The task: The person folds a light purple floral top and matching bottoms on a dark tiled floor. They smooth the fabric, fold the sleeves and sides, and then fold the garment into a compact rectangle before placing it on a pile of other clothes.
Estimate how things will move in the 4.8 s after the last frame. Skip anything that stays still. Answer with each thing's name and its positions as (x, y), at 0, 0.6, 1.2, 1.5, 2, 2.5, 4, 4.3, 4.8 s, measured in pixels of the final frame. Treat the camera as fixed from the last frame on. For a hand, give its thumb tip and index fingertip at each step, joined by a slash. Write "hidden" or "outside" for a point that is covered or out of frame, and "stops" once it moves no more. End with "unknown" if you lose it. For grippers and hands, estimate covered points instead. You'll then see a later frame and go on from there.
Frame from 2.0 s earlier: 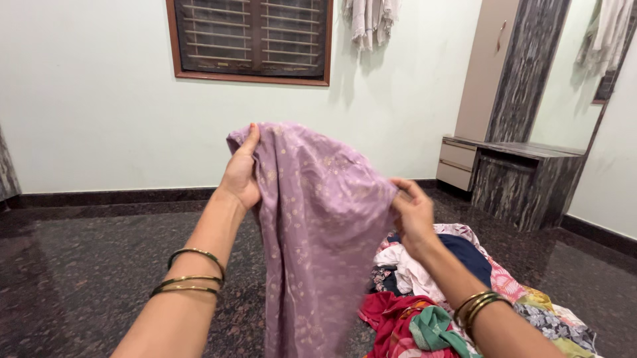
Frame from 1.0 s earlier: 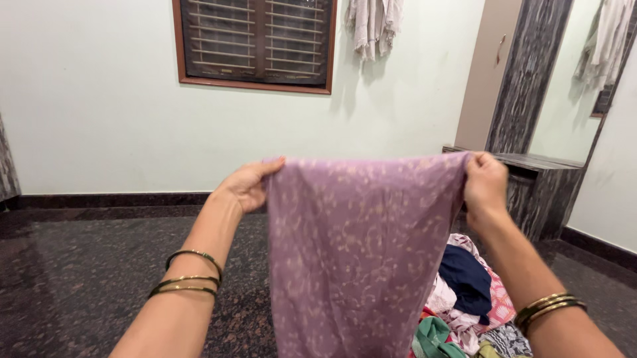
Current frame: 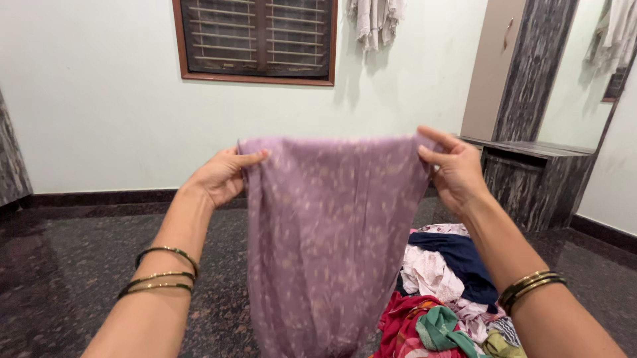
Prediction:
light purple floral pants: (333, 239) (309, 241) (296, 238) (267, 250) (252, 242) (226, 330) outside outside outside
left hand: (261, 156)/(264, 153) (243, 145)/(247, 148) (204, 157)/(200, 165) (194, 169)/(195, 167) (201, 210)/(199, 211) outside/(130, 356) outside outside outside
right hand: (421, 148)/(420, 130) (392, 165)/(399, 134) (359, 136)/(369, 119) (328, 168)/(336, 168) (287, 235)/(291, 228) outside (283, 341)/(289, 317) outside (239, 317)/(242, 314)

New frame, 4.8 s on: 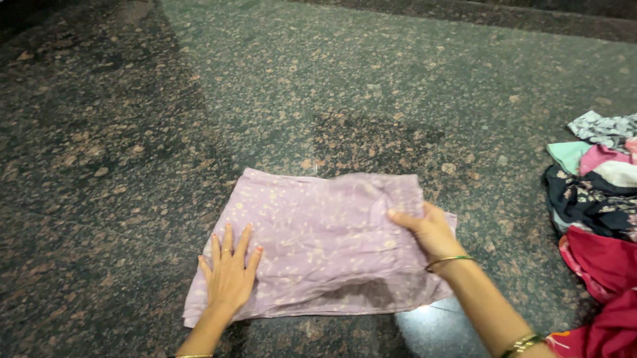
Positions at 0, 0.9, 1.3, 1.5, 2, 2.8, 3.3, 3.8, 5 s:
light purple floral pants: (318, 244) (325, 248) (364, 259) (334, 265) (331, 269) (328, 266) (380, 257) (373, 260) (329, 253)
left hand: (260, 252)/(248, 226) (270, 265)/(261, 237) (268, 264)/(250, 239) (277, 257)/(263, 238) (288, 244)/(278, 252) (306, 247)/(299, 228) (397, 253)/(397, 236) (374, 309)/(370, 263) (117, 213)/(117, 185)
right hand: (394, 218)/(395, 209) (416, 250)/(438, 254) (437, 220)/(463, 213) (369, 223)/(392, 198) (353, 236)/(350, 228) (351, 257)/(352, 241) (483, 242)/(478, 223) (460, 260)/(487, 255) (354, 286)/(351, 269)

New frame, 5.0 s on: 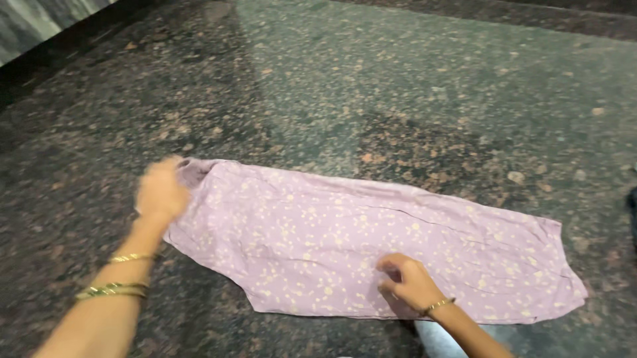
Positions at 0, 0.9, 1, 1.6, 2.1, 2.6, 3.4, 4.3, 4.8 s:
light purple floral pants: (358, 249) (340, 239) (336, 232) (320, 220) (373, 234) (350, 230) (318, 235) (339, 235) (354, 234)
left hand: (177, 188)/(179, 163) (252, 242)/(259, 232) (262, 214)/(260, 198) (299, 238)/(296, 210) (345, 256)/(345, 228) (266, 210)/(276, 213) (213, 219)/(206, 213) (253, 197)/(260, 183) (243, 225)/(266, 228)
right hand: (381, 282)/(379, 266) (375, 260)/(375, 260) (373, 244)/(374, 240) (505, 261)/(545, 258) (584, 258)/(596, 259) (365, 198)/(375, 185) (370, 262)/(370, 250) (423, 215)/(424, 212) (479, 269)/(461, 263)

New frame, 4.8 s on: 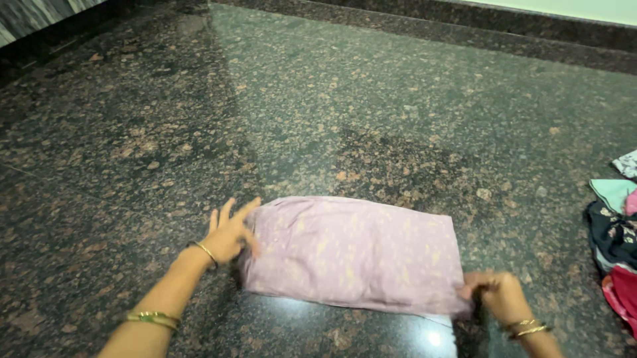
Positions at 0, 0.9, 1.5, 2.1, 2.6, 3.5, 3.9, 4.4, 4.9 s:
light purple floral pants: (350, 254) (356, 261) (344, 265) (333, 270) (377, 296) hidden hidden hidden hidden
left hand: (233, 248)/(258, 250) (271, 252)/(255, 234) (284, 254)/(278, 259) (322, 263)/(317, 235) (361, 305)/(349, 271) unknown
right hand: (480, 286)/(462, 280) (447, 267)/(448, 271) (289, 269)/(302, 241) (338, 283)/(346, 250) (406, 294)/(387, 277) unknown

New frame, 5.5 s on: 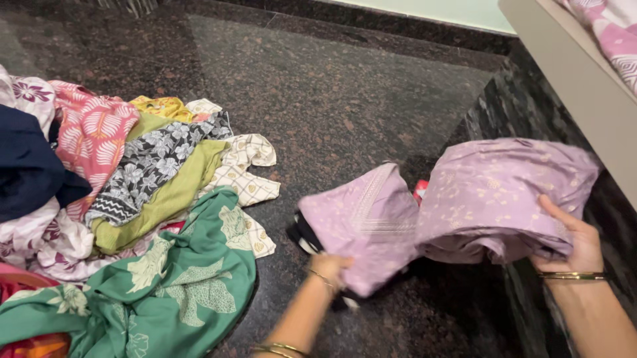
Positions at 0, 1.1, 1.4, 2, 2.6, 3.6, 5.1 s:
light purple floral pants: (503, 199) (523, 218) (524, 218) (512, 226) (507, 232) (445, 207) hidden
light purple top with lace V-neck: (363, 227) (339, 228) (343, 226) (342, 227) (343, 227) (307, 218) (346, 232)
black garment with cream pattern: (311, 241) (344, 289) stops
left hand: (353, 256)/(348, 250) (360, 209)/(372, 221) (390, 235)/(368, 211) (418, 244)/(410, 200) (407, 235)/(407, 209) (263, 174)/(270, 163) (325, 202)/(323, 187)
right hand: (549, 205)/(541, 198) (571, 216)/(563, 206) (572, 216)/(562, 204) (555, 223)/(545, 217) (541, 229)/(532, 221) (469, 203)/(456, 194) (399, 245)/(383, 243)

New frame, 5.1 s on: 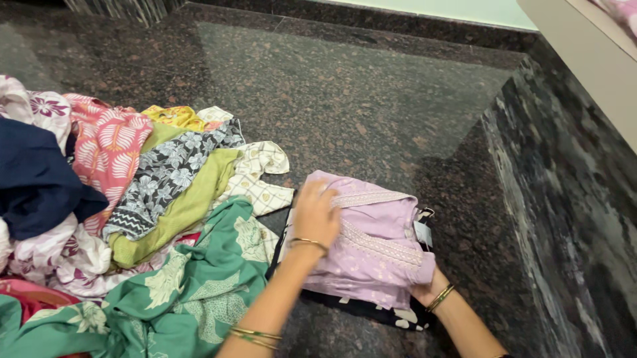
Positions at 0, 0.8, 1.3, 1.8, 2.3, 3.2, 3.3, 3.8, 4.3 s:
light purple top with lace V-neck: (360, 239) (355, 233) (354, 234) (352, 231) (353, 231) (358, 232) (357, 233) (360, 234) (350, 231)
left hand: (339, 207)/(337, 192) (350, 269)/(337, 213) (333, 216)/(327, 191) (358, 229)/(352, 193) (347, 200)/(344, 176) (348, 239)/(344, 205) (351, 237)/(344, 204) (356, 239)/(351, 209) (421, 265)/(403, 221)
right hand: (415, 251)/(398, 248) (407, 282)/(416, 266) (394, 183)/(394, 161) (413, 185)/(414, 184) (414, 198)/(419, 192) (420, 227)/(430, 220) (412, 237)/(422, 236) (412, 239)/(427, 239) (331, 213)/(340, 185)

